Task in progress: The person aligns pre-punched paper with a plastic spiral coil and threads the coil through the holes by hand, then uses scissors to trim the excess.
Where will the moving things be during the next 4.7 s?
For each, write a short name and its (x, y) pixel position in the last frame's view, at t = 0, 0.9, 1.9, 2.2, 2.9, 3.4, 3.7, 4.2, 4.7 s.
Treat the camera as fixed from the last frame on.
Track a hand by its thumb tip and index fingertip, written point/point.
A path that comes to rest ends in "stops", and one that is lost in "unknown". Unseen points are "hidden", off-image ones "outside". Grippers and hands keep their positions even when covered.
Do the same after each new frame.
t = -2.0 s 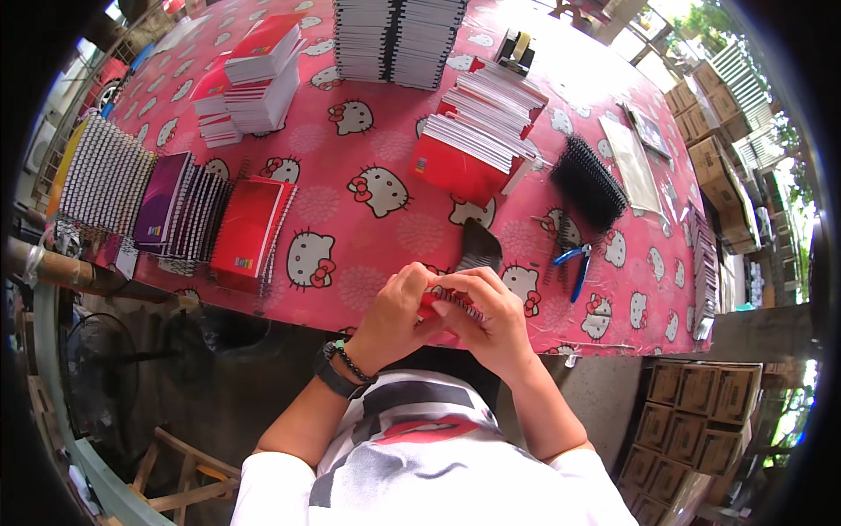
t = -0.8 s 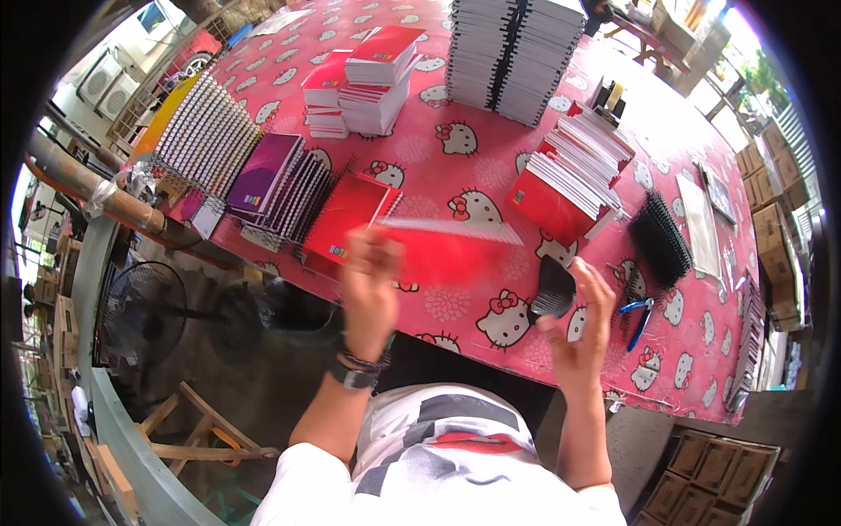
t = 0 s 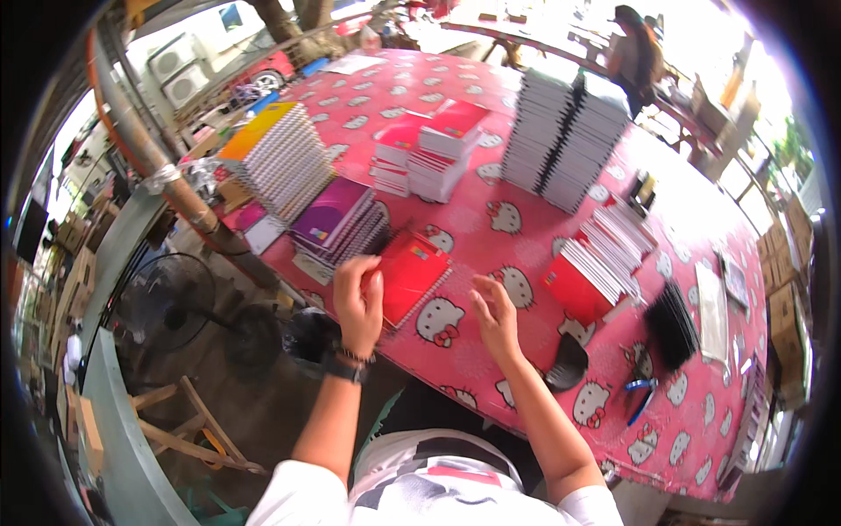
stack of red spiral notebooks: (417, 287) (410, 312) (415, 305) (415, 300) (416, 297) (419, 294) (413, 296) (412, 290) (416, 287)
left hand: (380, 276)/(375, 260) (374, 285)/(369, 274) (359, 273)/(380, 270) (387, 327)/(366, 265) (366, 313)/(368, 278) (372, 303)/(375, 277) (363, 309)/(367, 288) (364, 302)/(367, 265) (372, 315)/(375, 280)
right hand: (472, 293)/(477, 280) (450, 248)/(440, 249) (452, 250)/(437, 253) (445, 253)/(434, 252) (449, 279)/(439, 255) (447, 270)/(448, 244) (415, 336)/(416, 336) (449, 285)/(436, 252) (444, 280)/(429, 243)

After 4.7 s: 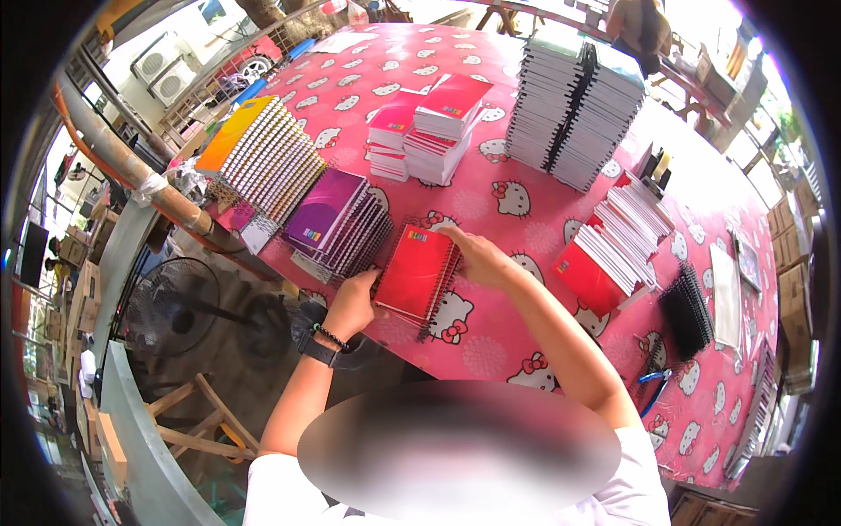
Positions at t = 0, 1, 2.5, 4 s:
red-covered punched paper set: (587, 279) (587, 279) (586, 273) (530, 362)
black curved pad: (586, 362) (586, 362) (586, 362) (684, 413)
left hand: (384, 308)/(385, 272) (390, 305)/(390, 273) (497, 320)/(517, 295) (521, 369)/(544, 362)
right hand: (458, 268)/(440, 231) (465, 263)/(456, 245) (608, 276)/(609, 269) (654, 405)/(664, 399)

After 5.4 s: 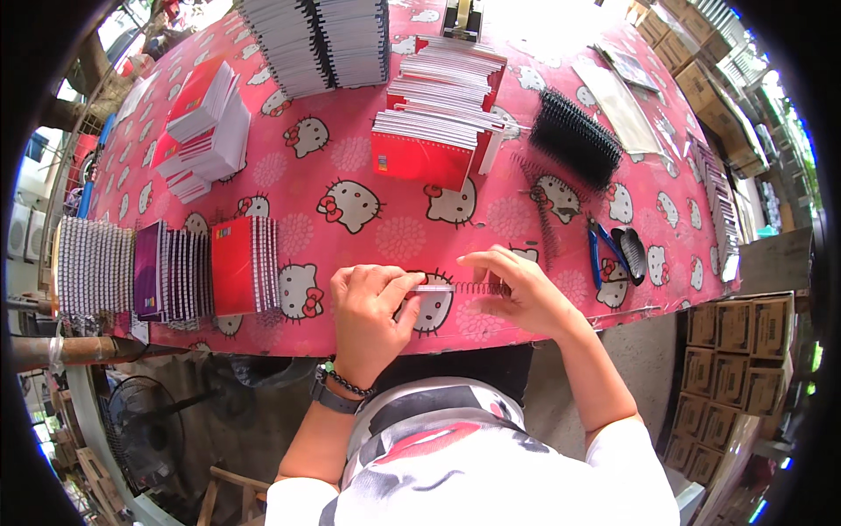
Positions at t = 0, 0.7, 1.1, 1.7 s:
black curved pad: (629, 254) (633, 251) (617, 235) (616, 219)
black spiral coil: (476, 288) (489, 306) (479, 318) (474, 308)
left hand: (416, 298)/(421, 276) (448, 313)/(439, 290) stops
right hand: (479, 292)/(468, 271) (645, 235)/(648, 231) (627, 245)/(634, 241) (589, 254)/(572, 213)

